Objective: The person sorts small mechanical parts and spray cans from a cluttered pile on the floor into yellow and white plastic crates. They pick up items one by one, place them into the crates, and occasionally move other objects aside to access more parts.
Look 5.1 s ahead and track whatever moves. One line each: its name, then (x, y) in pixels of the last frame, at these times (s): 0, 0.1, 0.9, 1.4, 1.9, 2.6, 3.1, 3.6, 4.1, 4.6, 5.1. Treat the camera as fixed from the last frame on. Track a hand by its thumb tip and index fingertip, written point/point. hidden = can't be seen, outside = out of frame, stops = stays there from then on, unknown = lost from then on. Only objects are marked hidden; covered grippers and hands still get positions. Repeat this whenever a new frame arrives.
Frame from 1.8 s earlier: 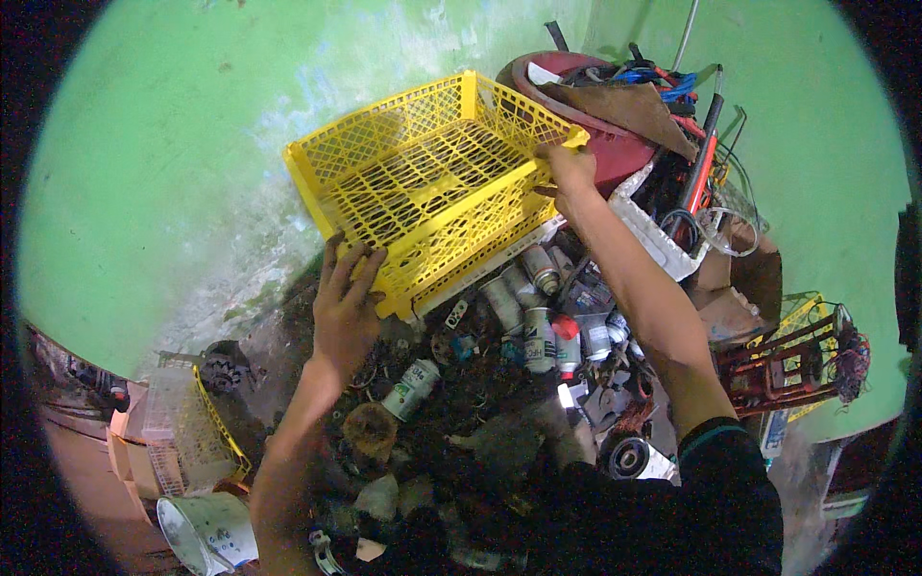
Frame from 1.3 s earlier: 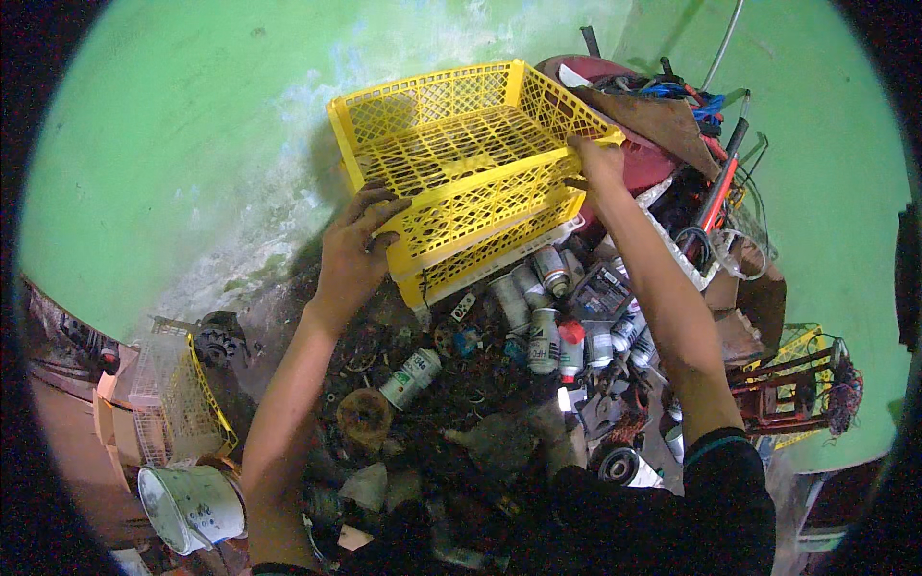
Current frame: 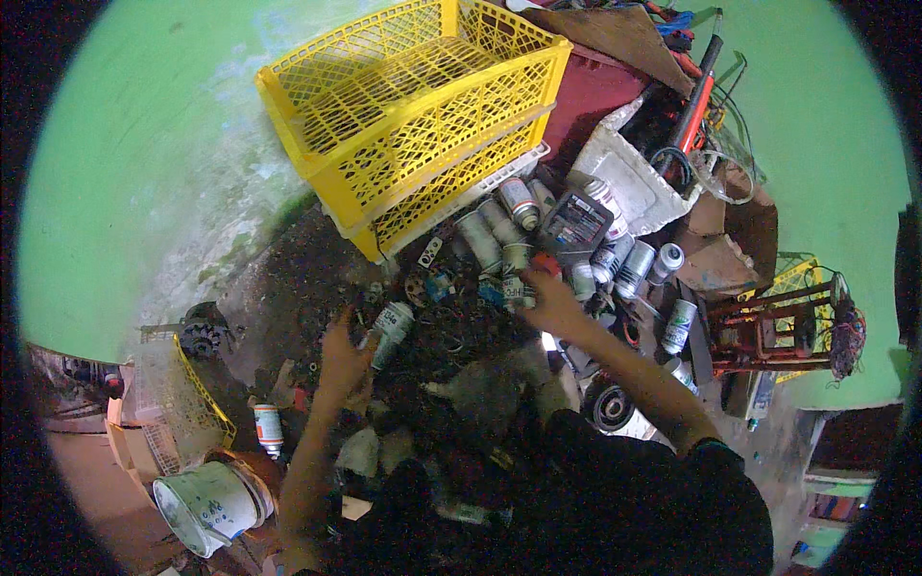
white refrigerant can with green label: (389, 333) (387, 330) (389, 336) (297, 76) (334, 125) stops
white refrigerant can with black lettering: (516, 274) (515, 269) (488, 306) (386, 21) (382, 88) (380, 103) stops
dusty white refrigerant can: (478, 239) (478, 239) (478, 239) (478, 239) (478, 239) (478, 239) (478, 239) (492, 263) (227, 171) (272, 68) (301, 97)
spray can with red cap: (546, 269) (546, 269) (546, 269) (546, 269) (546, 269) (546, 269) (549, 282) (562, 285) (542, 118) (354, 56) (334, 93)
left hand: (374, 332)/(353, 301) (385, 352)/(360, 320) (391, 378)/(358, 333) (340, 96)/(267, 43) (356, 135)/(326, 105) (342, 256)/(331, 222) (476, 282)/(479, 268) (488, 272)/(492, 242) (291, 248)/(236, 190) (302, 76)/(267, 70) (302, 120)/(287, 92)
right hand: (521, 302)/(521, 271) (518, 325)/(515, 290) (504, 334)/(509, 283) outside (366, 88)/(368, 57) (531, 151)/(520, 129) (541, 305)/(565, 281) (564, 310)/(588, 290) (578, 179)/(590, 92) (364, 70)/(362, 34) (340, 106)/(329, 73)

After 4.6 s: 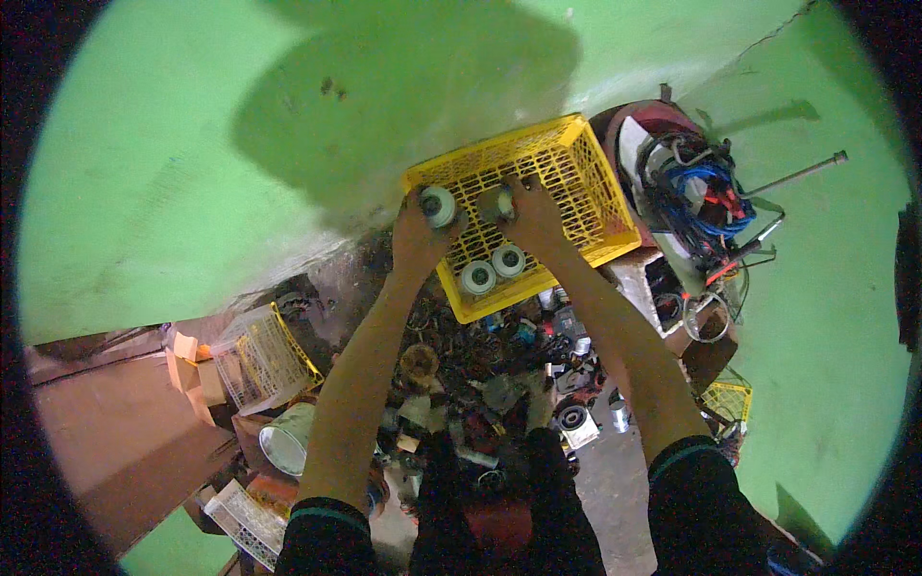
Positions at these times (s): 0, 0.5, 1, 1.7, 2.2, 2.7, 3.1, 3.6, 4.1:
dusty white refrigerant can: (438, 209) (441, 189) stops
spray can with red cap: (498, 204) (467, 191) (467, 184) stops
white refrigerant can: (584, 342) (584, 342) (584, 342) (584, 342) (583, 341) (575, 366) (529, 396) (452, 270) (454, 222)
white refrigerant can with dark label: (607, 332) (607, 332) (607, 332) (607, 332) (607, 332) (608, 332) (594, 385) (559, 288) (488, 215)
left hand: (462, 224)/(426, 190) (437, 204)/(426, 173) (432, 208)/(417, 176) (516, 429)/(510, 421) (583, 348)/(571, 337) (565, 381)/(554, 363) (515, 417)/(492, 387) (469, 284)/(426, 245) (462, 241)/(444, 201)
right hand: (504, 222)/(508, 181) (469, 202)/(465, 167) (469, 197)/(471, 156) (605, 415)/(606, 409) (605, 343)/(624, 331) (594, 334)/(614, 329) (619, 379)/(609, 372) (552, 311)/(575, 249) (486, 236)/(490, 193)

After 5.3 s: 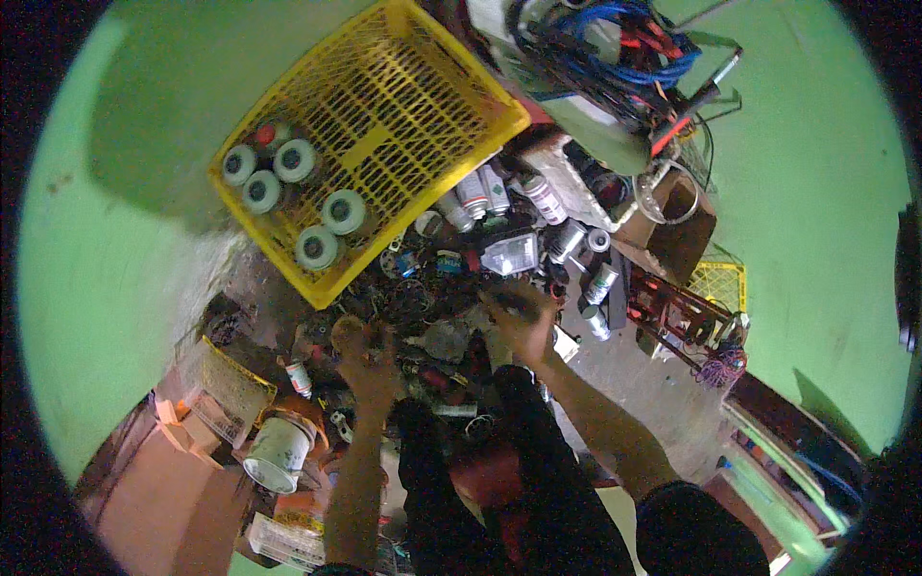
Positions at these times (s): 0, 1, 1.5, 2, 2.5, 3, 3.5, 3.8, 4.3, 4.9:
spray can with orange label: (473, 194) (468, 191) (474, 297) (247, 249) (270, 221) (267, 214) (275, 208) (287, 220) stops
white spray can with pink print: (543, 199) (531, 191) (535, 262) (319, 194) (308, 187) (352, 139) (328, 177) (324, 190) stops
left hand: (385, 332)/(372, 322) (481, 214)/(487, 200) (486, 331)/(462, 293) (283, 264)/(234, 236) (303, 233)/(260, 205) (301, 222)/(255, 196) (302, 219)/(266, 197) (303, 227)/(284, 208) (322, 242)/(304, 222) (422, 327)/(408, 309)
right hand: (490, 299)/(492, 295) (544, 217)/(537, 189) (538, 279)/(547, 245) (354, 219)/(345, 154) (336, 205)/(306, 152) (357, 163)/(353, 106) (332, 199)/(331, 158) (333, 210)/(331, 163) (358, 203)/(364, 160) (518, 323)/(518, 311)

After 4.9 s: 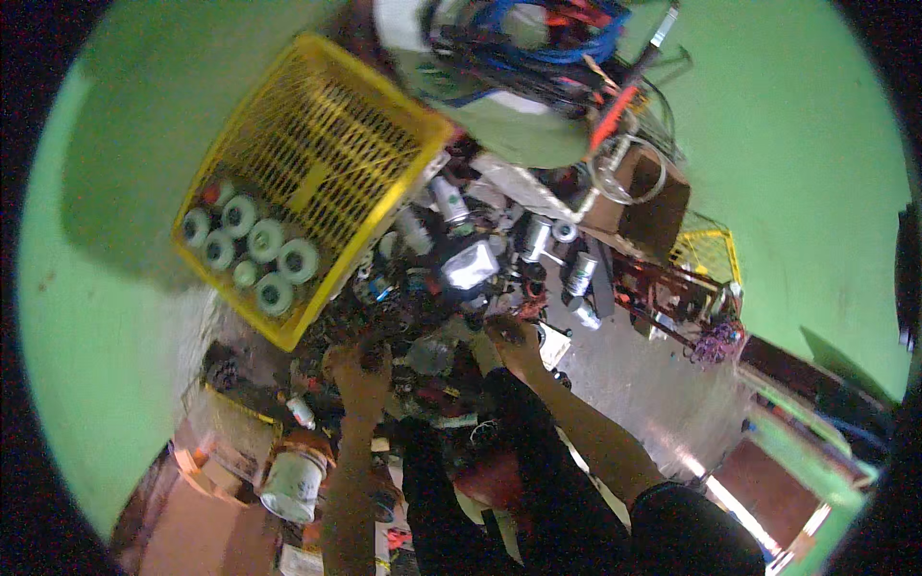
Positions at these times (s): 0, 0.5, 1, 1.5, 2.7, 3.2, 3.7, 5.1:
silver refrigerant can with green label: (534, 238) (534, 238) (514, 224) (488, 340) (251, 139) (251, 162) (239, 169) (239, 169)
white refrigerant can: (563, 232) (563, 232) (561, 238) (547, 334) (278, 115) (264, 135) stops
dusty grey refrigerant can: (412, 230) (412, 230) (412, 230) (412, 230) hidden hidden hidden (394, 364)
white spray can with green diamond: (448, 199) (448, 199) (448, 199) (448, 199) (448, 199) (448, 199) hidden (467, 270)
left hand: (390, 352)/(374, 337) (502, 277)/(501, 262) (513, 255)/(527, 245) (489, 366)/(467, 325) (258, 155)/(235, 136) (261, 169)/(241, 150) (332, 280)/(312, 265) (432, 383)/(381, 349)
right hand: (489, 331)/(488, 319) (562, 277)/(569, 269) (549, 250)/(566, 222) (539, 353)/(566, 320) (284, 136)/(268, 98) (279, 146)/(250, 120) (399, 222)/(397, 193) (486, 272)/(495, 250)

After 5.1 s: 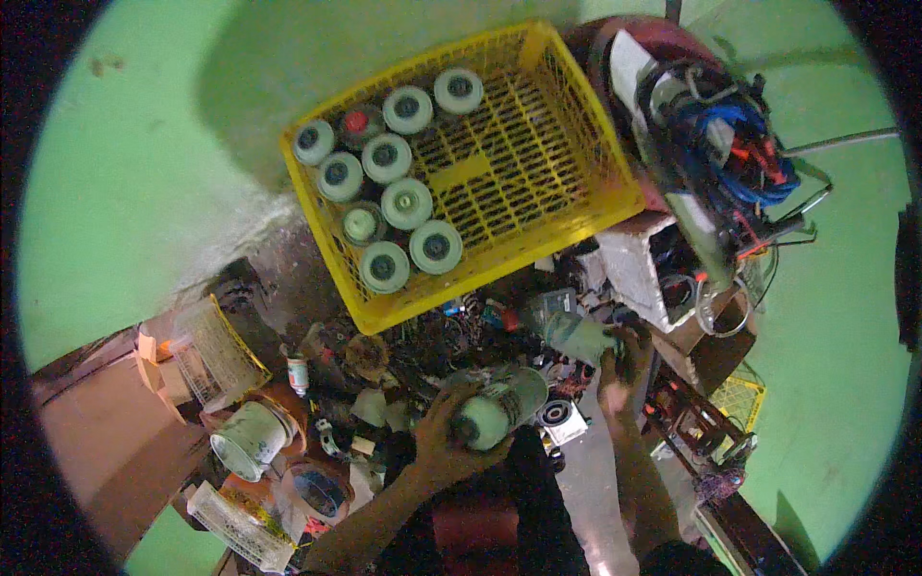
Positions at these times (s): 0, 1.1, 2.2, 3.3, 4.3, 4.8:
dusty grey refrigerant can: (498, 408) (438, 142) stops
white spray can with green diamond: (583, 340) (479, 126) stops
white refrigerant can with green print: (629, 374) (629, 374) (629, 374) (629, 374) (614, 401) (481, 308)
white refrigerant can with green print: (613, 411) (613, 411) (613, 411) (613, 411) (597, 439) (593, 285)
left hand: (509, 435)/(478, 382) (439, 172)/(430, 130) (449, 479)/(441, 464) (532, 450)/(534, 436) (611, 417)/(619, 382) (509, 339)/(457, 260)
right hand: (598, 349)/(613, 332) (478, 156)/(479, 102) (563, 489)/(571, 476) (584, 458)/(591, 448) (585, 447)/(608, 437) (583, 318)/(622, 266)

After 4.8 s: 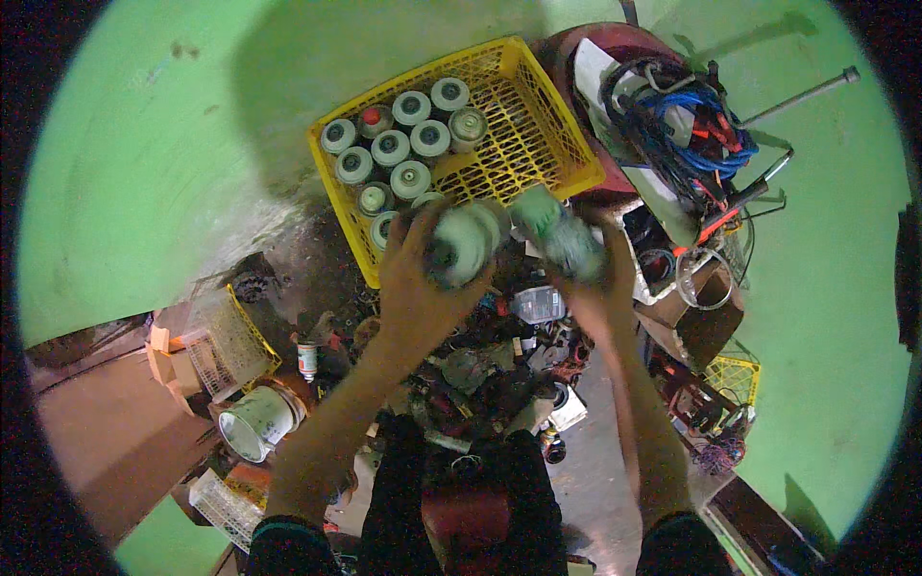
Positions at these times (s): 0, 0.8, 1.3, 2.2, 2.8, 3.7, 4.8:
white refrigerant can with green print: (464, 242) (453, 166) (441, 166) stops
white refrigerant can with green print: (559, 233) (480, 152) stops
pale green refrigerant can: hidden hidden hidden (378, 469) (380, 457) (371, 475) (427, 325)
tall dirty spray can: (451, 441) (451, 441) (451, 441) (451, 441) (477, 435) (486, 467) (559, 269)
left hand: (487, 268)/(444, 201) (458, 180)/(439, 142) (413, 304)/(400, 289) (396, 480)/(388, 476) (409, 468)/(389, 464) (372, 482)/(369, 473) (444, 358)/(389, 320)
right hand: (555, 264)/(583, 219) (475, 168)/(487, 128) (558, 275)/(567, 255) (488, 456)/(486, 442) (488, 434)/(495, 430) (509, 459)/(516, 439) (592, 241)/(553, 234)

